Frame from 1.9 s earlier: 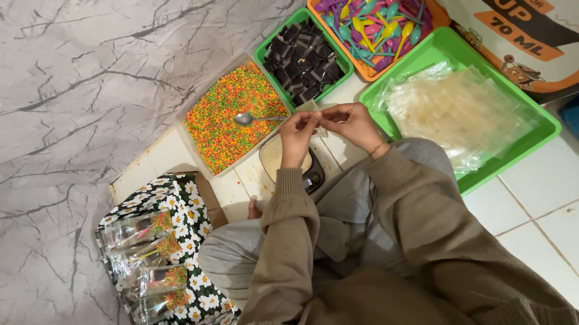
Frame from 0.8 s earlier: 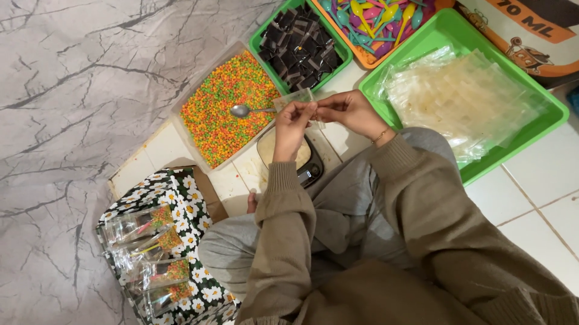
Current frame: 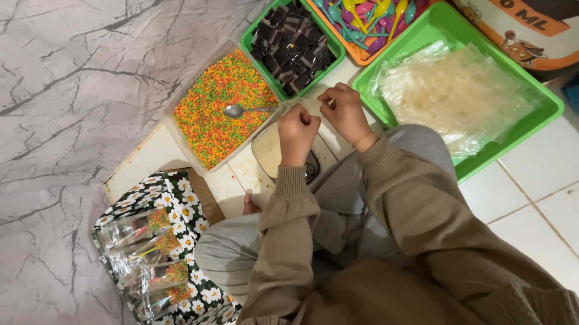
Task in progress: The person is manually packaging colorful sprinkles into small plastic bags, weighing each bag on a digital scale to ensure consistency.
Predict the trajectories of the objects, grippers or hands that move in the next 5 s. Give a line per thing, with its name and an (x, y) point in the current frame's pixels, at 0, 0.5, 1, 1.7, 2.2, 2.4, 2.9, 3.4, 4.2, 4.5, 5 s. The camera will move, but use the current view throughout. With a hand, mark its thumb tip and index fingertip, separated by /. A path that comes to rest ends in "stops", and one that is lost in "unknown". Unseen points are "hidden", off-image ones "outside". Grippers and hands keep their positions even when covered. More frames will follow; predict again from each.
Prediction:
clear plastic zip bag: (303, 107) (311, 110) (312, 111) (308, 106) (311, 103) (306, 113) (303, 110) (238, 137) (174, 140) stops
yellow plastic spoon: (354, 12) (354, 12) (350, 16) (335, 23) (306, 108) (304, 117) (298, 114) (224, 148) (152, 146) stops
metal spoon: (246, 110) (246, 110) (246, 110) (246, 110) (246, 110) (246, 110) (246, 110) (246, 110) (261, 119) (252, 120) (240, 138)
left hand: (310, 118)/(306, 124) (328, 119)/(308, 85) (329, 120)/(305, 88) (324, 113)/(292, 86) (328, 117)/(302, 90) (325, 119)/(301, 95) (317, 119)/(292, 94) (253, 148)/(231, 127) (190, 141)/(157, 130) stops
right hand: (325, 105)/(319, 101) (321, 105)/(317, 99) (365, 41)/(363, 31) (362, 19)/(364, 16) (322, 106)/(318, 102) (315, 111)/(315, 108) (311, 112)/(311, 106) (317, 104)/(313, 105) (279, 114)/(282, 112) (268, 116)/(269, 114) (242, 124)/(244, 130)

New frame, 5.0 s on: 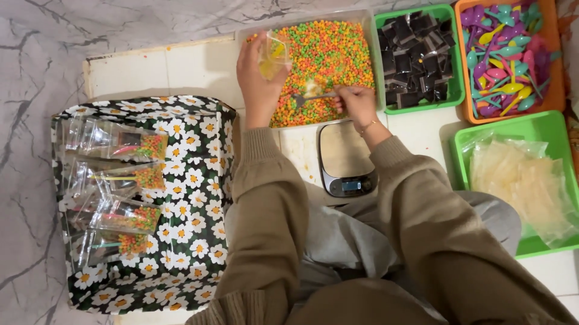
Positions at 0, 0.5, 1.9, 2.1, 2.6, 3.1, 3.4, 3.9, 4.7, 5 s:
clear plastic zip bag: (274, 56) (277, 55) (288, 59) (287, 57) (285, 62) (292, 64) (290, 64) (285, 66) (289, 61) (290, 63)
yellow plastic spoon: (276, 51) (278, 52) (291, 56) (291, 53) (287, 59) (290, 62) (292, 63) (287, 52) (286, 60) (289, 58)
metal spoon: (316, 97) (321, 103) (340, 96) (329, 113) (337, 84) (325, 39) (335, 43) (336, 102) (337, 38) (315, 45)
left hand: (288, 68)/(266, 33) (288, 70)/(266, 37) (298, 67)/(282, 51) (293, 66)/(281, 55) (299, 75)/(274, 48) (303, 79)/(282, 49) (305, 77)/(281, 49) (294, 64)/(280, 56) (301, 74)/(278, 49) (303, 75)/(280, 49)
right hand: (337, 88)/(335, 95) (329, 94)/(330, 109) (357, 85)/(356, 92) (340, 104)/(337, 111) (371, 76)/(367, 80) (365, 22)/(362, 37) (368, 41)/(363, 45) (353, 94)/(348, 100) (388, 27)/(379, 42) (344, 35)/(344, 52)

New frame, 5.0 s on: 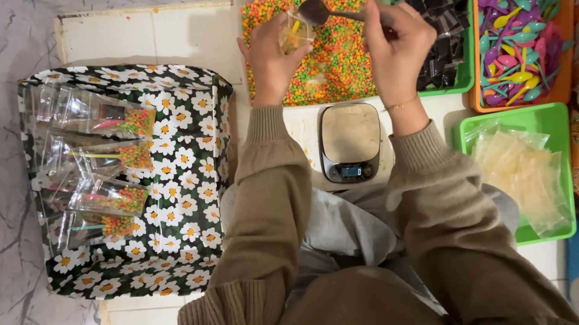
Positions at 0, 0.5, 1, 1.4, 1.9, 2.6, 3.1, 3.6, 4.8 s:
clear plastic zip bag: (296, 34) (287, 38) (287, 30) (290, 30) (291, 28) (353, 69) (379, 114) (361, 139) (372, 160)
yellow plastic spoon: (295, 28) (289, 22) (286, 20) (287, 29) (291, 25) (353, 64) (400, 107) (374, 138) (383, 157)
metal spoon: (332, 14) (347, 69) (335, 75) (355, 12) (350, 17) hidden hidden (342, 78) (342, 78)
left hand: (309, 49)/(286, 17) (296, 32)/(287, 30) (306, 35)/(277, 12) (307, 42)/(277, 14) (310, 39)/(281, 13) (348, 82)/(345, 41) (337, 128)/(336, 115) (330, 146)/(328, 139) (315, 174)/(315, 164)
right hand: (367, 5)/(364, 25) (373, 64)/(366, 70) (368, 72)/(360, 75) (413, 7)/(402, 23) (396, 20)/(383, 28) (355, 91)/(368, 60) (421, 127)/(425, 123) (388, 148)/(393, 145) (483, 149)/(483, 144)

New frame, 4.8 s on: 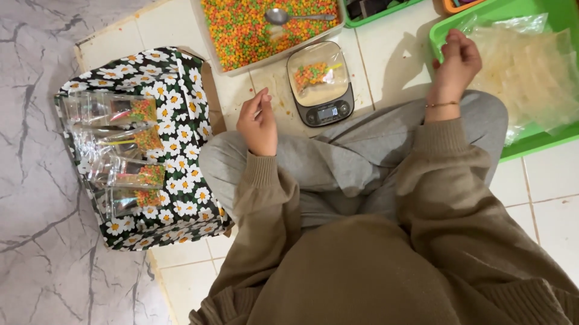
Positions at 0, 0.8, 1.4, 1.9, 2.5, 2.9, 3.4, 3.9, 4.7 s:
clear plastic zip bag: (320, 74) (319, 74) (333, 55) outside outside outside outside (319, 1) outside
yellow plastic spoon: (330, 69) (329, 68) (333, 60) outside outside outside outside hidden hidden
small dark sachet: hidden hidden hidden hidden outside outside (345, 8) (347, 19) (348, 23)
left hand: (267, 99)/(267, 91) (270, 97)/(271, 91) (347, 90)/(327, 35) (354, 27)/outside (355, 14)/outside (356, 18)/outside (358, 25)/outside (362, 36)/outside (356, 1)/outside
right hand: (453, 39)/(451, 32) (344, 75)/(348, 74) (337, 69)/(341, 64) outside outside outside (357, 15)/(355, 6) (354, 19)/(348, 17) (369, 12)/(370, 4)

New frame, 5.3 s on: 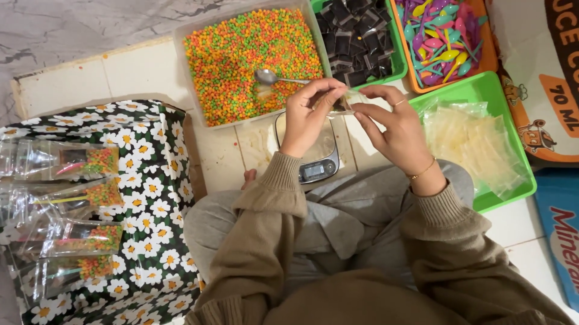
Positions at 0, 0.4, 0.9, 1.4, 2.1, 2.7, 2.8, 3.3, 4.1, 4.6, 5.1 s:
clear plastic zip bag: (346, 102) (355, 111) (357, 107) (355, 107) (353, 107) (357, 107) (366, 103) (365, 117) (364, 119) (251, 99) (55, 309)
small dark sachet: (341, 104) (352, 115) (356, 113) (353, 112) (352, 109) (352, 117) (352, 118) (352, 125) (351, 124) (178, 239) outside
left hand: (342, 92)/(342, 88) (359, 104)/(357, 90) (359, 105)/(358, 96) (355, 101)/(356, 95) (352, 98)/(357, 96) (359, 111)/(357, 108) (363, 112)/(361, 110) (357, 117)/(348, 118) (347, 115)/(334, 116) (216, 153)/(205, 141) outside
right hand: (356, 112)/(351, 108) (368, 106)/(381, 97) (361, 104)/(364, 99) (357, 103)/(362, 99) (370, 107)/(375, 98) (372, 112)/(375, 106) (375, 110)/(377, 103) (379, 113)/(381, 107) (370, 116)/(372, 108) (355, 129)/(357, 109) (360, 134)/(357, 127)

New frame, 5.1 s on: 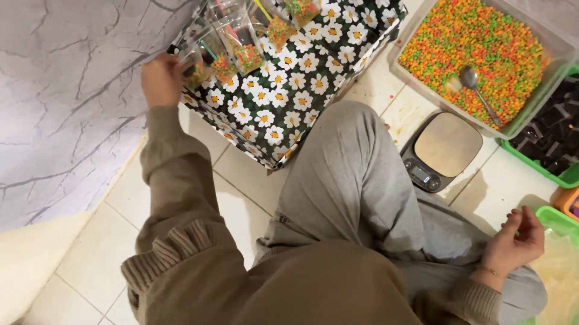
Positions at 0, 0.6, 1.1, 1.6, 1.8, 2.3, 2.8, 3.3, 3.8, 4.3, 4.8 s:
clear plastic zip bag: (195, 67) (200, 69) (237, 42) stops
small dark sachet: (190, 70) (201, 63) hidden hidden hidden hidden hidden hidden hidden hidden hidden
clear plastic zip bag: hidden hidden hidden hidden hidden (548, 299) outside outside outside (578, 178) outside
left hand: (175, 69)/(176, 63) (173, 59)/(164, 51) (227, 60)/(222, 58) (507, 113)/(505, 113) (472, 112)/(469, 109) (471, 115)/(465, 113) (504, 133)/(507, 129) outside outside (578, 217)/outside (578, 228)/outside
right hand: (519, 215)/(523, 208) (514, 220)/(519, 213) (512, 225)/(519, 218) outside outside (547, 310)/outside outside outside outside outside outside

